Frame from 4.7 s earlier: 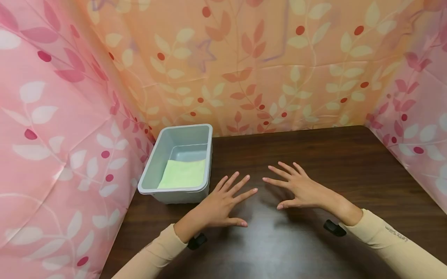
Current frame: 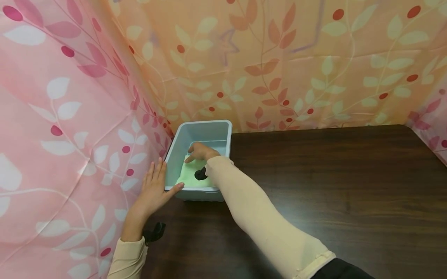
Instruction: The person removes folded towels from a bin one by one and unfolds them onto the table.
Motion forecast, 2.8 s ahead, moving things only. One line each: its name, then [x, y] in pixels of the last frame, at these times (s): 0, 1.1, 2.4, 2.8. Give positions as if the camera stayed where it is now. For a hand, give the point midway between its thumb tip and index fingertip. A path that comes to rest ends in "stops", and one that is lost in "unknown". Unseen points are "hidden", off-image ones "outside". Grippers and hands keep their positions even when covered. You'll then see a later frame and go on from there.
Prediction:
light green towel: [193, 174] [195, 172] [205, 176] [217, 173]
right hand: [184, 157] [183, 159] [175, 136] [184, 117]

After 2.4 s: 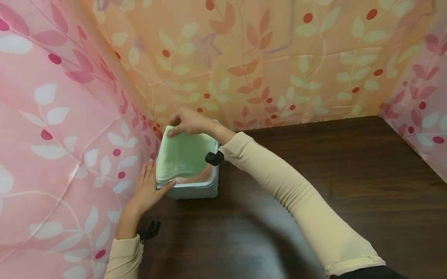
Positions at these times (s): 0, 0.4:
light green towel: [184, 155] [189, 141]
right hand: [164, 135] [170, 116]

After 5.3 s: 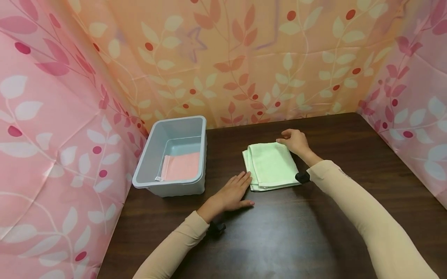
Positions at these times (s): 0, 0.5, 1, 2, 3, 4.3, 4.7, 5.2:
light green towel: [271, 165] [271, 165] [271, 165] [271, 165] [271, 165] [279, 162] [287, 162] [292, 163]
right hand: [279, 138] [255, 166] [249, 177] [250, 163] [255, 162] [301, 142] [319, 143] [331, 148]

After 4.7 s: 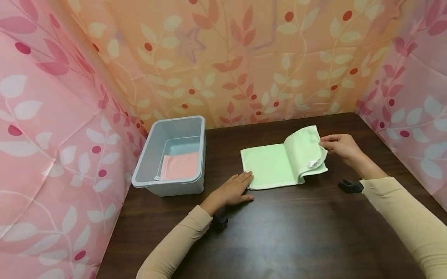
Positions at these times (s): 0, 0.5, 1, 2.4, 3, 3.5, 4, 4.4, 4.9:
right hand: [317, 143] [329, 148] [331, 155] [271, 157] [245, 184] [248, 185] [251, 176] [253, 167] [259, 144]

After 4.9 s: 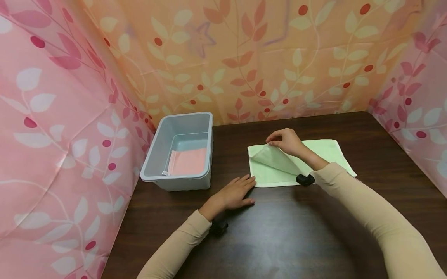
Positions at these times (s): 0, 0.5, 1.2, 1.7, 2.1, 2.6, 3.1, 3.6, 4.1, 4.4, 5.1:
right hand: [268, 142] [269, 128] [267, 132] [267, 134] [268, 133] [275, 131] [303, 141] [333, 160] [337, 162] [338, 150] [329, 120]

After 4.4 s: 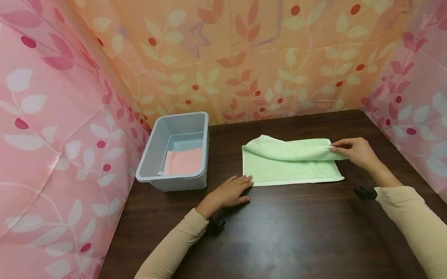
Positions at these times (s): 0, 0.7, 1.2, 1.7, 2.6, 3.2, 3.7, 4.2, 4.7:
right hand: [331, 148] [322, 119] [318, 120] [316, 128] [316, 127] [310, 138] [315, 158] [318, 171] [319, 173]

